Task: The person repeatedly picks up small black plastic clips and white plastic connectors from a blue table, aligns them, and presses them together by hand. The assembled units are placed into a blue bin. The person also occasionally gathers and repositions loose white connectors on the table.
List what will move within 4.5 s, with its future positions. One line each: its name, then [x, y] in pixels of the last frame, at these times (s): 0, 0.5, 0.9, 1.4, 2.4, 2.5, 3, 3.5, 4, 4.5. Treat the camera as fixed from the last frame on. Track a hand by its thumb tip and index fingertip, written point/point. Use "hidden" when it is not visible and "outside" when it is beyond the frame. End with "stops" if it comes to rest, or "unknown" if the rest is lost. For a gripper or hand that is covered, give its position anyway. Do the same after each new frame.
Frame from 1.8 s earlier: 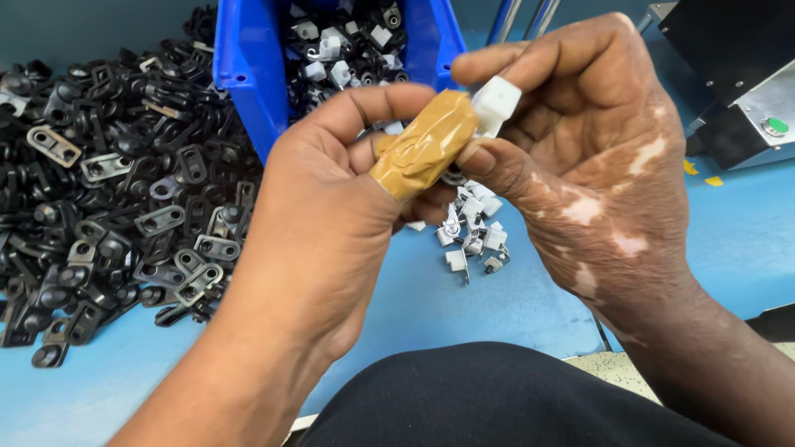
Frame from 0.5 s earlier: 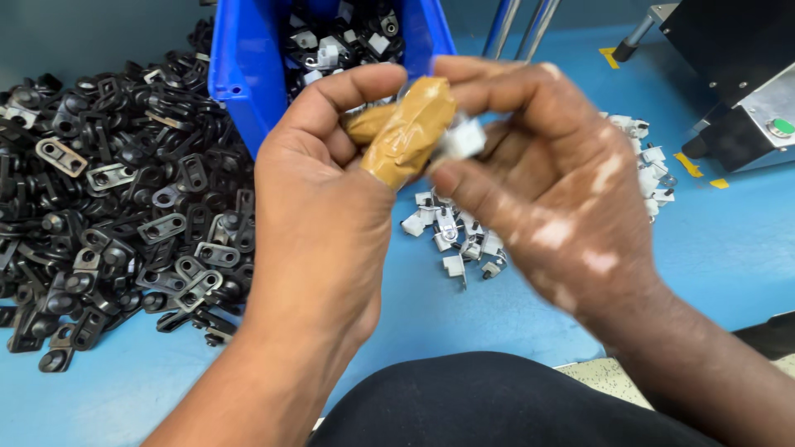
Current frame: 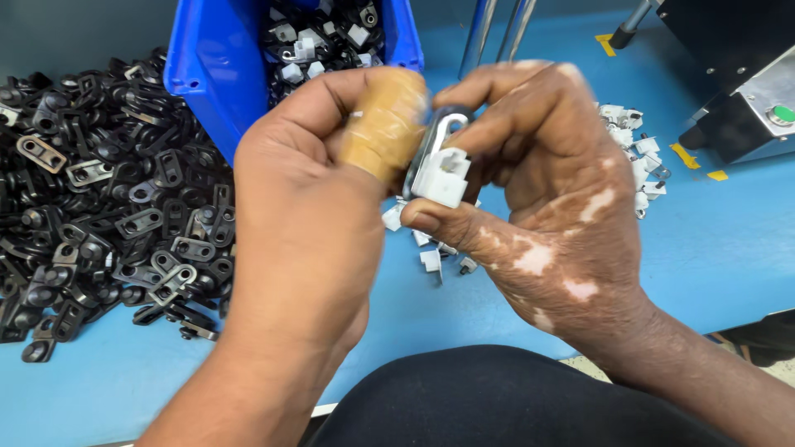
white plastic connector: [441, 176] [420, 195] hidden hidden hidden hidden hidden hidden hidden hidden
white plastic connector: [431, 261] [431, 261] [431, 261] [431, 261] [413, 253] [414, 247] [423, 229] [377, 181] [363, 175] [363, 154]
black plastic clip: hidden hidden hidden hidden hidden hidden [267, 226] [315, 225] [296, 228] [284, 200]
left hand: [401, 90]/[412, 74] [400, 182]/[387, 116] [162, 258]/[195, 230] [223, 345]/[210, 297] [289, 292]/[286, 269] [283, 285]/[287, 266] [276, 237]/[266, 219] [271, 203]/[314, 210] [251, 205]/[287, 195] [265, 194]/[268, 148]
right hand: [418, 226]/[476, 143] [375, 252]/[447, 150] [350, 153]/[351, 82] [400, 304]/[407, 269] [382, 278]/[390, 256] [390, 271]/[395, 248] [393, 251]/[400, 228] [339, 222]/[338, 171] [315, 217]/[308, 178] [292, 210]/[323, 143]

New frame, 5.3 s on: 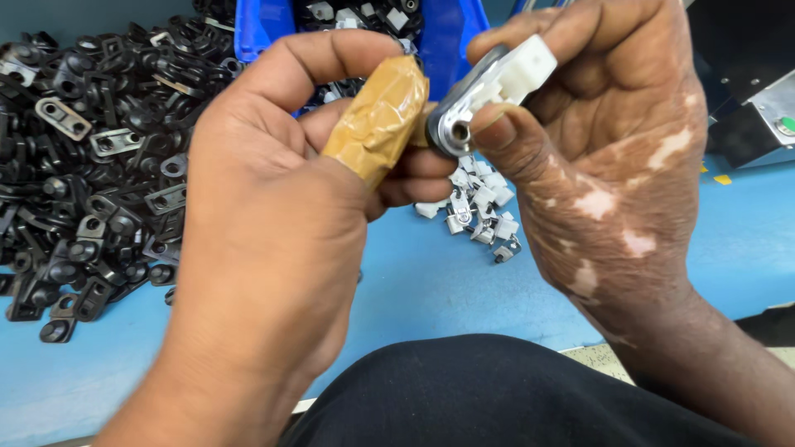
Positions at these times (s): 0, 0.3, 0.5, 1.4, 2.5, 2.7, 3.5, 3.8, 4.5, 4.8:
white plastic connector: [509, 79] [553, 59] [543, 98] [478, 152] hidden hidden hidden hidden hidden hidden
black plastic clip: [457, 102] [486, 62] [496, 86] [451, 109] hidden hidden hidden hidden hidden hidden
white plastic connector: hidden hidden hidden hidden hidden hidden [455, 180] [449, 159] [449, 129] [462, 144]
black plastic clip: hidden hidden hidden hidden hidden hidden [388, 218] [416, 174] [426, 143] [431, 201]
left hand: [426, 109]/[409, 73] [423, 112]/[405, 78] [441, 122]/[413, 75] [471, 69]/outside [308, 215]/[303, 203] [357, 249]/[345, 217] [370, 217]/[395, 190] [376, 154]/[416, 174] [381, 192]/[383, 96] [440, 118]/[429, 94]
right hand: [486, 130]/[545, 63] [510, 128]/[560, 48] [485, 131]/[525, 73] [438, 205]/[494, 117] [468, 125]/[485, 38] [471, 185]/[474, 154] [456, 198]/[447, 164] [455, 186]/[455, 144] [444, 171]/[462, 108] [448, 176]/[482, 115]

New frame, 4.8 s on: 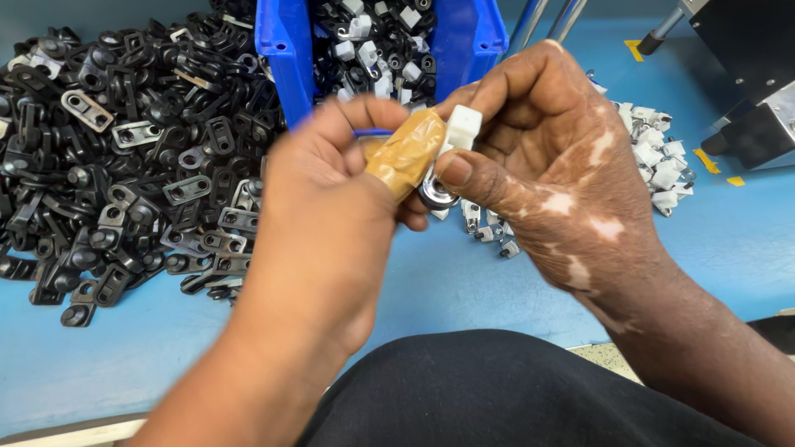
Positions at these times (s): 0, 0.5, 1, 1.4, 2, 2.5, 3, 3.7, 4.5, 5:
white plastic connector: [461, 132] [526, 104] [540, 90] [516, 78] [528, 126] [463, 194] hidden hidden hidden hidden
black plastic clip: [431, 189] [446, 148] [464, 102] [460, 41] [519, 85] hidden hidden hidden hidden hidden
white plastic connector: hidden hidden hidden hidden hidden hidden hidden [417, 179] [419, 170] [446, 100]
black plastic clip: hidden hidden hidden hidden hidden hidden [353, 231] [390, 185] [380, 173] [412, 113]
left hand: [440, 108]/[429, 85] [454, 137]/[428, 84] [430, 95]/[412, 47] [425, 121]/[395, 69] [499, 67]/[501, 7] [405, 221]/[408, 185] [373, 248]/[368, 228] [352, 232]/[370, 182] [369, 169]/[395, 170] [416, 158]/[397, 73]
right hand: [447, 162]/[481, 104] [481, 142]/[544, 67] [473, 101]/[501, 77] [477, 126]/[499, 61] [461, 201]/[568, 91] [407, 240]/[442, 180] [436, 217]/[427, 178] [418, 186]/[406, 169] [446, 193]/[435, 157] [451, 133]/[457, 93]

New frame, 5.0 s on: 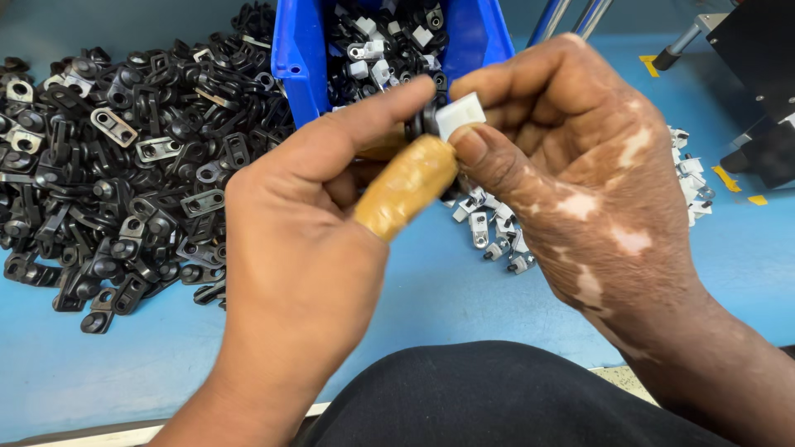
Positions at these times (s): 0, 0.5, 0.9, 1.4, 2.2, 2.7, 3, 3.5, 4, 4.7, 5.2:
white plastic connector: [460, 117] [470, 119] [492, 102] [523, 84] [528, 129] [483, 127] [495, 139] [456, 286] hidden hidden hidden
black plastic clip: [427, 129] [431, 182] [457, 126] [468, 112] [474, 102] [477, 95] [490, 106] [467, 265] hidden hidden hidden
small heap of white connectors: [492, 227] [492, 227] [492, 227] [492, 227] [492, 227] [492, 227] [492, 227] [492, 227] [492, 227] [460, 220] [456, 228]
left hand: [431, 172]/[414, 92] [441, 112]/[420, 64] [431, 105]/[405, 58] [430, 117]/[421, 96] [500, 72]/[491, 9] [425, 93]/[444, 72] [464, 73]/[483, 50] [435, 238]/[439, 227] [372, 237]/[359, 190] [373, 260]/[374, 207] [372, 256]/[375, 206]
right hand: [464, 148]/[470, 110] [457, 166]/[495, 87] [471, 134]/[519, 89] [504, 121]/[538, 73] [488, 129]/[513, 95] [464, 168]/[528, 103] [461, 181]/[540, 112] [451, 299]/[458, 264] [505, 155]/[520, 138] [435, 251]/[444, 207] [440, 250]/[447, 205]

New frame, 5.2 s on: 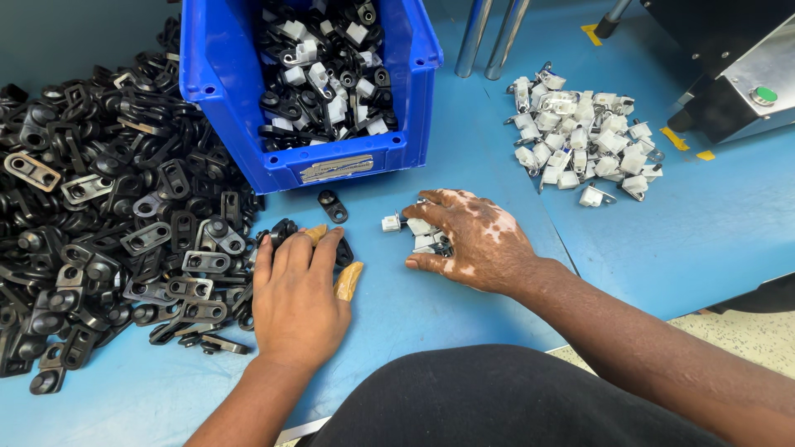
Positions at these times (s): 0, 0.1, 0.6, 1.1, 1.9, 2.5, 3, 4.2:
small heap of white connectors: [425, 235] [425, 233] [457, 230] [457, 230] [457, 230] [479, 235] [467, 230] [438, 210]
left hand: [338, 281]/[333, 229] [338, 278]/[334, 227] [343, 261]/[346, 215] [363, 232]/[354, 178] [401, 231]/[382, 204] [389, 219]/[369, 193] [357, 233]/[359, 203] [359, 233]/[343, 179]
right hand: [406, 265]/[410, 216] [409, 266]/[411, 213] [465, 211]/[463, 181] outside outside [486, 291]/[535, 218] [465, 281]/[502, 213] [456, 248]/[476, 193]

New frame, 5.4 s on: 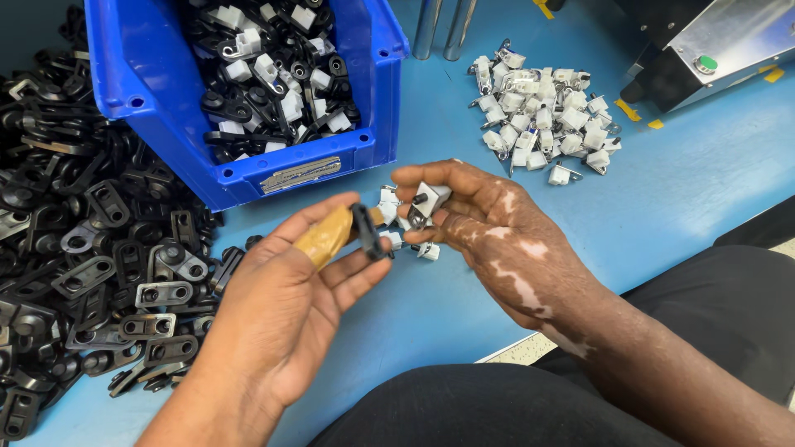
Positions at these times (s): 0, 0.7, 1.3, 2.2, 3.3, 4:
white plastic connector: [427, 201] [417, 174] [427, 126] [415, 130] [417, 147] [452, 111]
black plastic clip: [368, 231] [366, 170] [431, 190] [393, 198] [391, 190] [402, 162]
left hand: [342, 232]/[356, 202] [350, 175]/[383, 185] [403, 166]/[387, 101] [376, 168]/[381, 89] [353, 149]/[385, 148] [375, 146]/[369, 94]
right hand: [426, 221]/[400, 182] [424, 192]/[417, 142] [430, 150]/[424, 106] [434, 184]/[435, 122] [417, 190]/[409, 121] [404, 165]/[463, 105]

